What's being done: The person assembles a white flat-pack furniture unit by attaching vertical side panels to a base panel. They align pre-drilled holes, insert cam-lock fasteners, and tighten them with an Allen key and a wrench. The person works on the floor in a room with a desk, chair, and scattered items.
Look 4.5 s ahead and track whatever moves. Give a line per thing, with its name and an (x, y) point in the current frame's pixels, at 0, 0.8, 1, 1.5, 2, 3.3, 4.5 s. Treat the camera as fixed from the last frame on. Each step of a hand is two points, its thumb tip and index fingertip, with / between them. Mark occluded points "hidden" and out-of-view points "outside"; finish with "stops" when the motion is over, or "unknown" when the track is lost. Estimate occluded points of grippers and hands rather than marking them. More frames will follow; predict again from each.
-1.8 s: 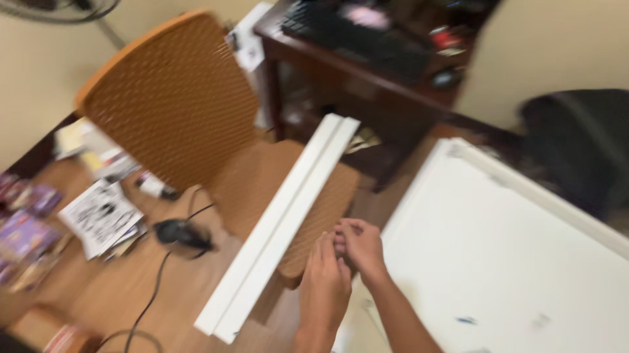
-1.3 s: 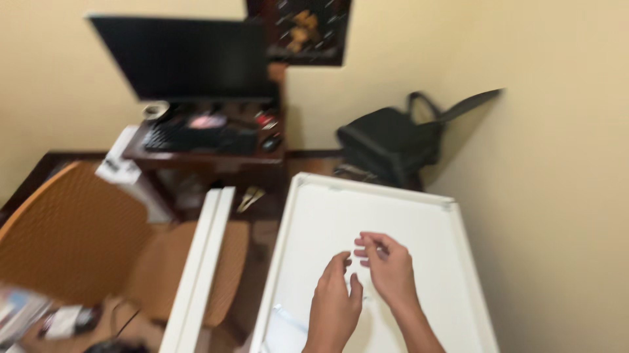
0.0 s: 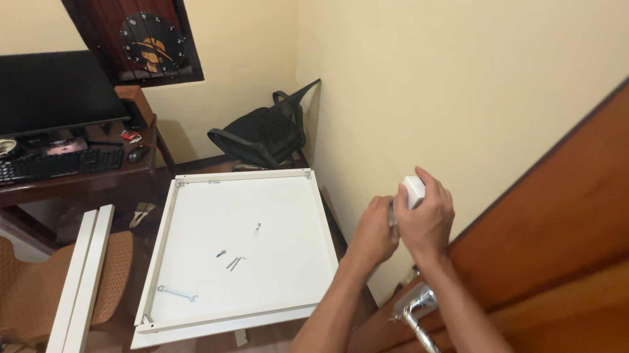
white square table leg: (405, 201) (371, 244) (353, 266) (335, 320) (303, 351) outside outside
white square tabletop panel: (241, 250) (241, 250) (196, 283) (197, 323) (200, 345) (185, 340) (245, 262)
left hand: (400, 227)/(393, 200) (363, 284)/(359, 253) (359, 300)/(349, 264) (352, 322)/(337, 303) (317, 339)/(299, 339) outside/(242, 339) outside
right hand: (403, 188)/(416, 171) (361, 225)/(359, 228) (345, 245)/(344, 252) (347, 272)/(331, 307) (318, 311)/(300, 346) (244, 338)/outside (307, 336)/(290, 336)

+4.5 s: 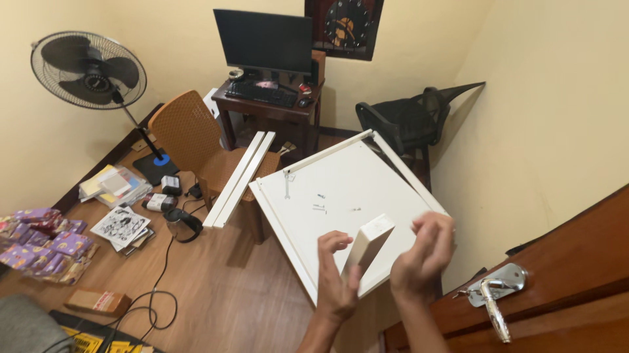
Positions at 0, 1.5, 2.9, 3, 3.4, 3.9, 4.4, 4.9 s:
white square table leg: (360, 257) (389, 278) hidden hidden hidden hidden hidden hidden
long white table leg: (235, 177) (235, 177) (235, 177) (235, 177) (235, 177) (235, 177) (234, 164) (215, 159)
long white table leg: (246, 178) (246, 178) (246, 178) (246, 178) (246, 178) (246, 178) (245, 165) (225, 160)
small metal bolt: (317, 205) (317, 205) (318, 205) (315, 203) (304, 195) (291, 185) hidden hidden
blue-tipped metal bolt: (321, 195) (321, 195) (321, 195) (321, 197) (318, 195) (289, 182) (266, 175) (245, 169)
left hand: (359, 261)/(344, 239) (290, 246)/(289, 238) (304, 213)/(307, 210) (306, 212)/(308, 209) (303, 209)/(305, 206) (261, 183)/(262, 181) (247, 181)/(245, 165) (226, 178)/(225, 162)
right hand: (424, 221)/(408, 222) (295, 248)/(297, 243) (323, 211)/(322, 210) (327, 206)/(327, 205) (319, 201)/(324, 200) (294, 184)/(294, 186) (259, 161)/(256, 170) (242, 169)/(244, 174)

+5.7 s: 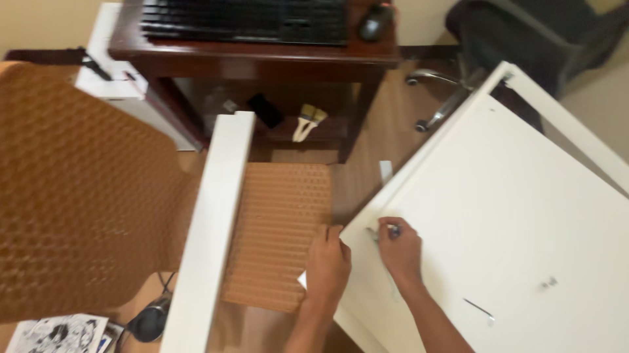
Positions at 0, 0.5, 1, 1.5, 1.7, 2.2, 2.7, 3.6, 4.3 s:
white metal frame rail: (437, 149) (449, 150) (436, 147) (436, 147) (436, 147) (436, 147) (436, 147) (440, 145) (425, 161)
blue-tipped metal bolt: (394, 230) (436, 250) (479, 270) (524, 290) (545, 303) (601, 335) (613, 343) hidden hidden
metal corner bracket: (394, 233) (398, 233) (442, 258) (514, 269) (559, 296) (601, 329) (605, 332) (501, 282) (443, 266)
left hand: (338, 245)/(335, 228) (383, 248)/(383, 229) (448, 257)/(435, 250) (521, 273)/(512, 265) (537, 291)/(530, 276) (543, 312)/(542, 301) (554, 297)/(556, 290) (442, 222)/(445, 200) (379, 244)/(377, 233)
right hand: (379, 224)/(379, 225) (397, 242)/(413, 237) (446, 266)/(453, 262) (513, 284)/(503, 277) (567, 293)/(552, 291) (612, 322)/(595, 316) (627, 328)/(613, 318) (497, 272)/(490, 281) (437, 256)/(430, 267)

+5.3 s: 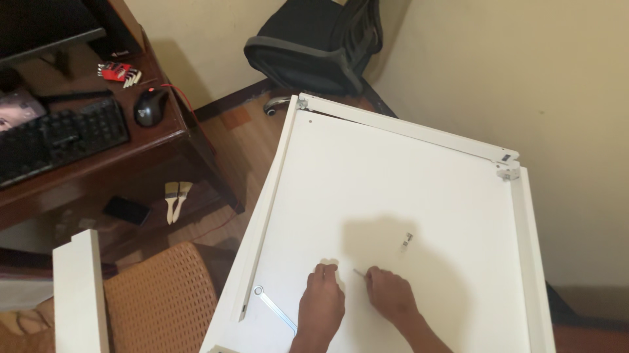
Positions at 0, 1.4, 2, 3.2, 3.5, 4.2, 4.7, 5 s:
white metal frame rail: (269, 206) (269, 206) (269, 206) (269, 206) (269, 206) (269, 206) (286, 111) (289, 113)
white metal frame rail: (532, 260) (532, 260) (555, 227) (553, 204) (534, 199) stops
dark Allen key: (362, 274) (332, 217) stops
metal corner bracket: (507, 172) (507, 172) (507, 172) (494, 177) (475, 181) (374, 161) hidden hidden
left hand: (335, 292)/(332, 271) (418, 201)/(425, 191) (477, 189)/(483, 181) (491, 169)/(500, 166) (474, 179)/(474, 173) (317, 123)/(313, 113) (296, 109)/(290, 90) (295, 107)/(295, 99)
right hand: (368, 280)/(370, 280) (484, 179)/(490, 179) (519, 189)/(534, 199) (524, 179)/(531, 185) (493, 173)/(480, 185) (372, 145)/(367, 150) (339, 113)/(349, 102) (344, 108)/(351, 114)

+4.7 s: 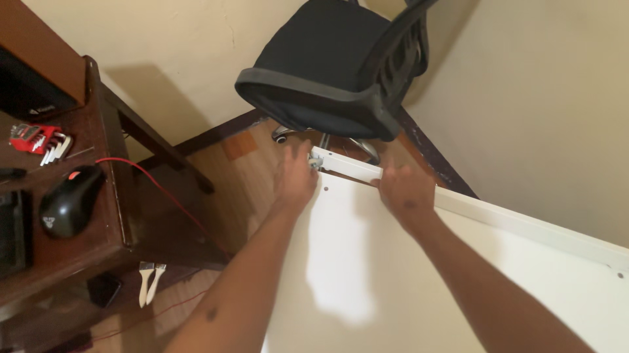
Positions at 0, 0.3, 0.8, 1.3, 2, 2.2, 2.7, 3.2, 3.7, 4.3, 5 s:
white metal frame rail: (300, 165) (304, 164) (308, 181) (279, 241) (287, 282) (287, 282) (286, 287) (286, 289) (288, 313) (266, 343) (266, 343)
white metal frame rail: (482, 211) (472, 204) (480, 213) (472, 220) (471, 224) (488, 225) stops
metal corner bracket: hidden hidden hidden hidden hidden hidden hidden hidden hidden (366, 346) outside
metal corner bracket: hidden hidden hidden hidden hidden hidden hidden hidden hidden (372, 346) outside
metal corner bracket: (316, 162) (316, 162) (317, 173) (320, 189) (341, 206) (342, 202) (352, 213) (367, 250) (368, 267) (328, 344) outside
left hand: (313, 174)/(306, 145) (312, 166)/(312, 155) (311, 185)/(313, 166) (312, 198)/(319, 176) (334, 217)/(324, 202) (333, 215)/(324, 199) (339, 220)/(332, 201) (336, 222)/(323, 201) (328, 292)/(313, 259) (339, 335)/(342, 316) outside
right hand: (375, 184)/(390, 166) (381, 169)/(390, 176) (394, 187)/(401, 184) (398, 196)/(400, 194) (349, 200)/(358, 187) (344, 212)/(350, 200) (362, 217)/(363, 212) (375, 256)/(381, 245) (368, 281)/(378, 257) (343, 351)/(344, 336) outside

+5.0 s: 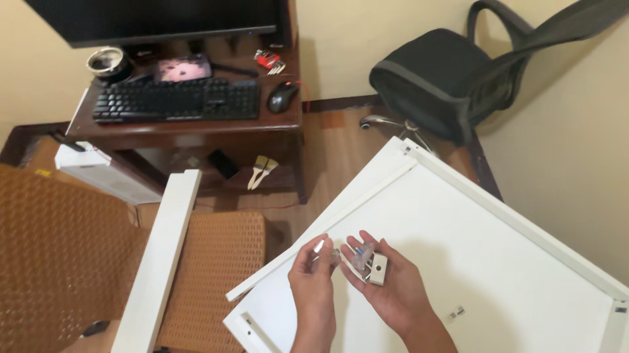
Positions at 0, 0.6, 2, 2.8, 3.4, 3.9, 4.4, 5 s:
white metal frame rail: (322, 231) (322, 231) (322, 231) (322, 231) (322, 231) (322, 231) (334, 226) (337, 224)
silver combination wrench: hidden (319, 299) (319, 299) (319, 299) (319, 299) (319, 299) (319, 299) (386, 288)
metal corner bracket: (361, 259) hidden hidden hidden (199, 278) stops
metal corner bracket: (377, 269) (237, 288) (201, 256) (188, 269) (200, 267) stops
metal corner bracket: (324, 251) (224, 296) hidden (205, 281) (198, 284) (204, 289) stops
left hand: (327, 243)/(329, 240) (214, 278)/(229, 281) (195, 273)/(191, 271) (197, 292)/(192, 285) (193, 291)/(187, 289) (220, 277)/(221, 271) (307, 277)/(306, 252) (384, 320)/(380, 295)
right hand: (385, 243)/(363, 240) (217, 287)/(225, 290) (206, 262)/(204, 252) (195, 282)/(183, 259) (213, 274)/(213, 263) (231, 258)/(230, 253) (326, 306)/(336, 295) (423, 284)/(425, 279)

